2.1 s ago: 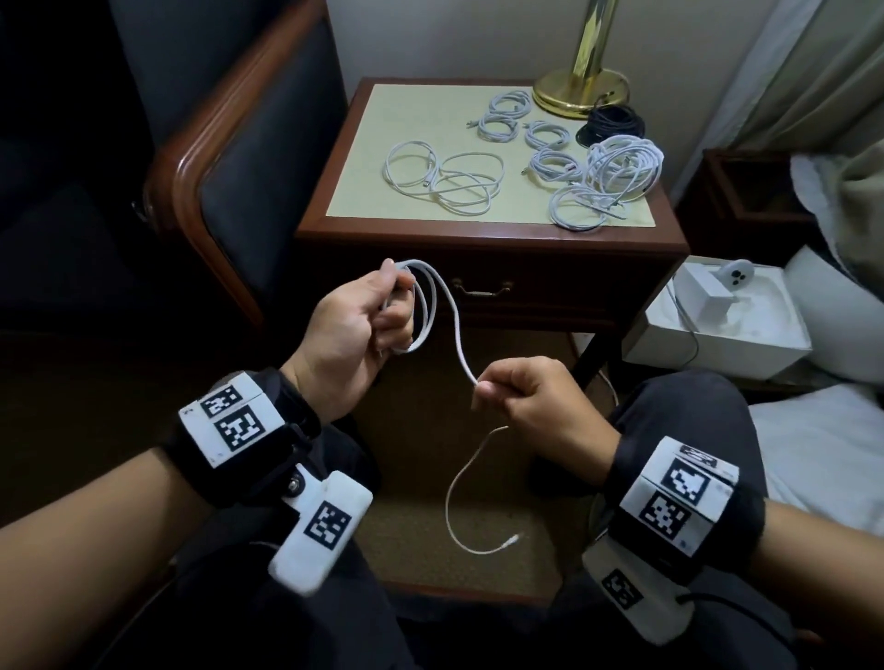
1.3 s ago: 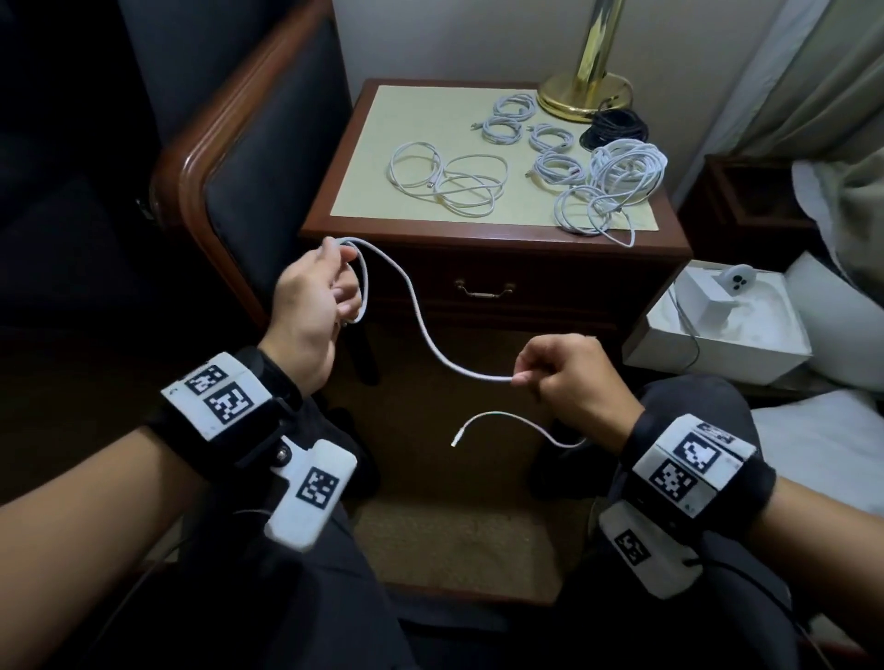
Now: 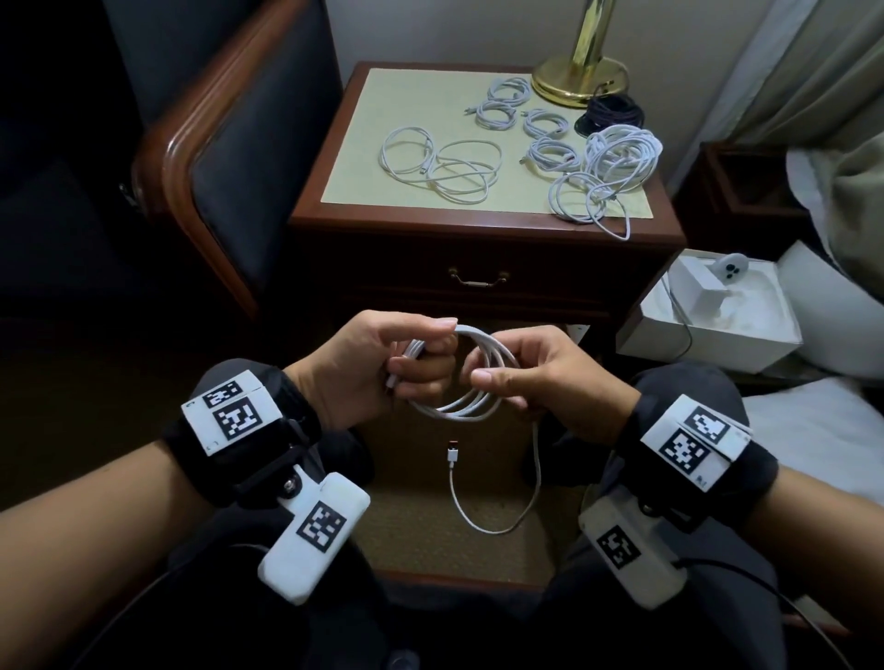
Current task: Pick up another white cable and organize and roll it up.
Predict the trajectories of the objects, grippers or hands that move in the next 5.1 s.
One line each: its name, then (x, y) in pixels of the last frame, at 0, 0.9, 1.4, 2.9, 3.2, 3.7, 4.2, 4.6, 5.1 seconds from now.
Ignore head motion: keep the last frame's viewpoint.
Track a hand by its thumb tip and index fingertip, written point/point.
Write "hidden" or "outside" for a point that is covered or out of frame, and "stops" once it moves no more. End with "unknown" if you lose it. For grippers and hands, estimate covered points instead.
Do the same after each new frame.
white USB cable: (463, 374) (416, 292) (412, 301) (462, 384) (454, 377) (455, 374) (461, 361) (477, 361) (456, 347)
left hand: (455, 324)/(433, 352) (367, 250)/(355, 284) (374, 251)/(385, 285) (470, 321)/(468, 366) (450, 311)/(436, 352) (448, 307)/(431, 339) (446, 301)/(446, 344) (455, 298)/(455, 343) (438, 292)/(440, 337)
right hand: (468, 378)/(466, 376) (517, 338)/(538, 342) (470, 398)/(481, 404) (478, 358)/(482, 369) (487, 350)/(499, 339) (485, 350)/(484, 343) (484, 354)/(480, 352) (495, 354)/(475, 342) (484, 366)/(496, 369)

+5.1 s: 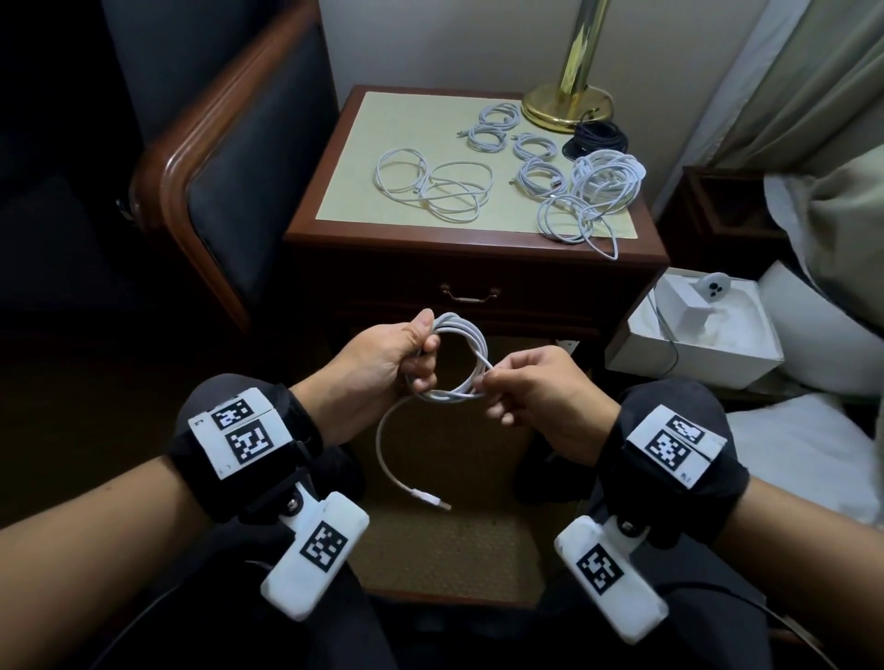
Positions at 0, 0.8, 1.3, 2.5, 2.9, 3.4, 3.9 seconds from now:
white USB cable: (447, 362) (443, 362) (433, 351) (455, 348) (456, 356) (456, 356) (466, 360)
left hand: (430, 309)/(432, 352) (425, 304)/(422, 349) (410, 294)/(409, 338) (427, 296)/(432, 339) (425, 303)/(431, 345) (429, 314)/(443, 350) (446, 309)/(462, 346)
right hand: (474, 381)/(486, 384) (476, 351)/(501, 376) (481, 345)/(506, 380) (472, 368)/(468, 372) (463, 377)/(466, 393) (470, 380)/(468, 371) (459, 379)/(460, 372)

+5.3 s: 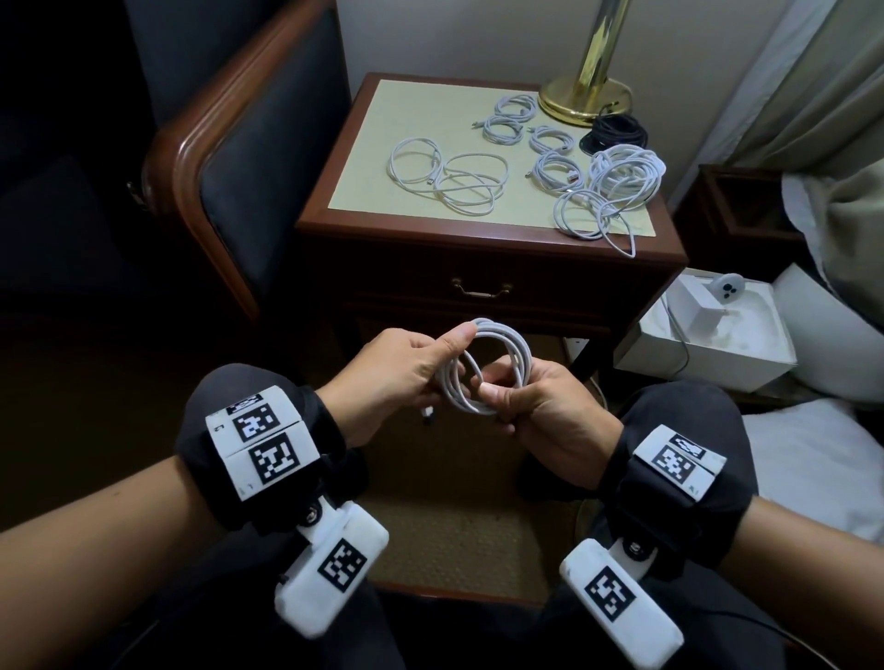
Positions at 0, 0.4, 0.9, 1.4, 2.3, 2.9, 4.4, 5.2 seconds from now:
white USB cable: (486, 367) (481, 376) (469, 405) (459, 389) (473, 400) (456, 393) (461, 374) (450, 351)
left hand: (473, 321)/(469, 374) (475, 330)/(490, 368) (502, 346)/(508, 399) (473, 335)/(461, 369) (483, 339)/(484, 376) (468, 331)/(465, 378) (461, 300)/(442, 354) (467, 298)/(466, 342)
right hand: (477, 392)/(481, 385) (466, 410)/(479, 400) (484, 383)/(483, 345) (480, 379)/(479, 388) (490, 377)/(507, 376) (487, 358)/(500, 362) (488, 356)/(489, 355) (474, 366)/(467, 362)

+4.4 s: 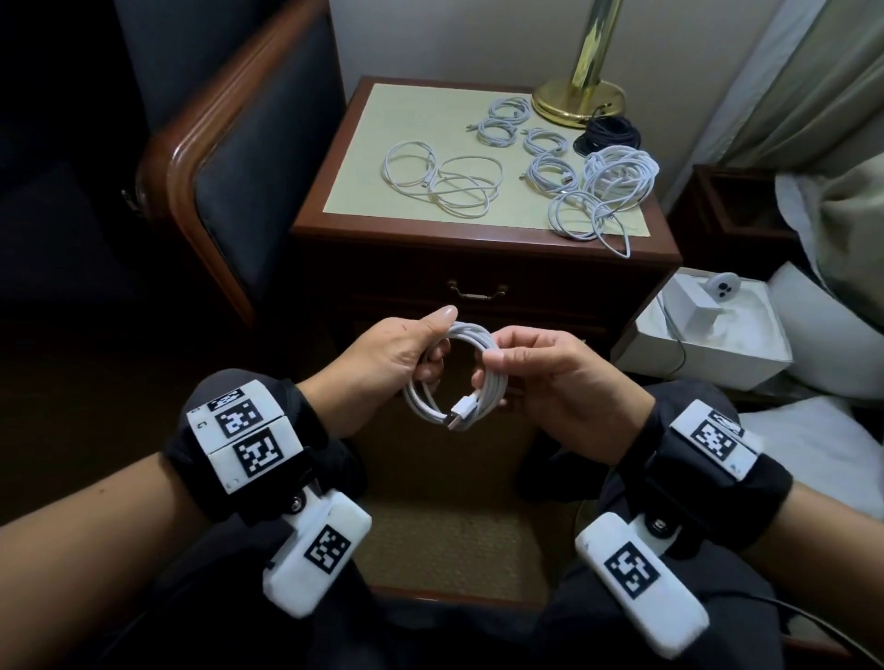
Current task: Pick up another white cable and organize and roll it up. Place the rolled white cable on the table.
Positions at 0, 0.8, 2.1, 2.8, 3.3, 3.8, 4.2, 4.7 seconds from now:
white USB cable: (456, 376) (446, 353) (506, 199) stops
loosely looped white cable: (593, 210) (593, 210) (593, 210) (606, 205) (613, 191) (577, 221) (541, 290) (505, 269)
left hand: (456, 302)/(437, 357) (461, 300)/(460, 344) (412, 181)/(382, 172) (407, 184)/(383, 176) (407, 181)/(386, 179) (471, 157)/(472, 164) (525, 239)/(525, 273) (473, 219)/(488, 251)
right hand: (482, 358)/(483, 357) (469, 368)/(462, 364) (527, 203)/(536, 201) (624, 177)/(635, 205) (638, 181)/(638, 186) (615, 201)/(614, 208) (577, 261)/(568, 280) (572, 289)/(562, 286)

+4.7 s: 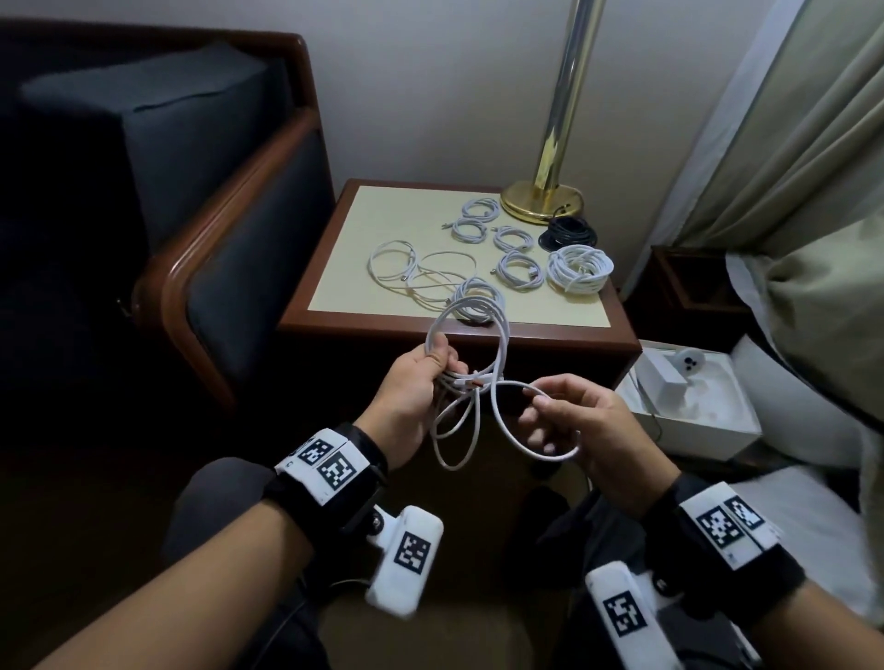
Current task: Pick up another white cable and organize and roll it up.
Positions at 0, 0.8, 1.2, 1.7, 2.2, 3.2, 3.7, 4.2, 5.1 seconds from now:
loosely looped white cable: (474, 376) (486, 382) (486, 366) (491, 349) (462, 338) (484, 381) (475, 385) (492, 386) (488, 416)
left hand: (442, 334)/(455, 366) (453, 330)/(463, 370) (441, 323)/(465, 354) (445, 333)/(470, 363) (393, 312)/(414, 335) (431, 314)/(446, 352) (422, 322)/(436, 359) (448, 332)/(466, 367) (438, 330)/(444, 368)
right hand: (533, 399)/(524, 394) (536, 377)/(508, 400) (548, 402)/(502, 382) (506, 415)/(494, 417) (544, 380)/(544, 424) (508, 404)/(502, 379) (521, 393)/(520, 403) (523, 420)/(539, 418) (506, 434)/(516, 431)

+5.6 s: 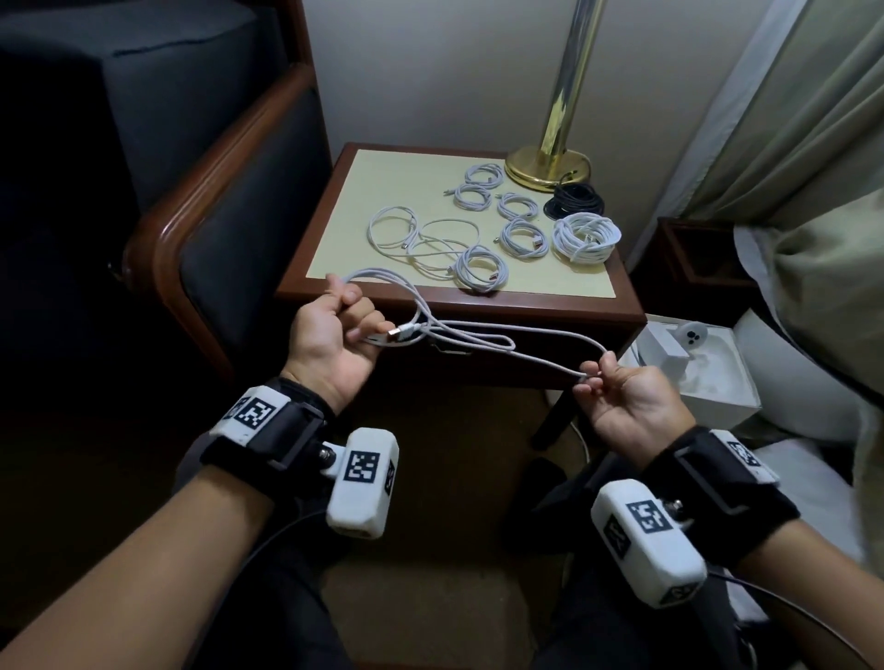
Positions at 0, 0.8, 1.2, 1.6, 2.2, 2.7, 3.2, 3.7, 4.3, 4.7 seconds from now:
loosely looped white cable: (428, 326) (470, 395) (446, 393) (454, 360) (475, 389) (406, 348) (475, 383) (488, 391) (375, 320) (441, 342)
left hand: (333, 275)/(347, 300) (438, 298)/(431, 340) (401, 296)/(396, 334) (390, 281)/(400, 317) (422, 301)/(428, 338) (337, 281)/(336, 313) (436, 296)/(432, 334) (462, 296)/(455, 338) (331, 239)/(316, 276) (394, 271)/(394, 311)
right hand: (600, 359)/(594, 362) (486, 421)/(477, 421) (533, 390)/(538, 398) (502, 377)/(485, 387) (506, 398)/(507, 412) (566, 404)/(568, 394) (481, 430)/(480, 439) (476, 428)/(474, 421) (554, 381)/(560, 391) (422, 423)/(416, 394)

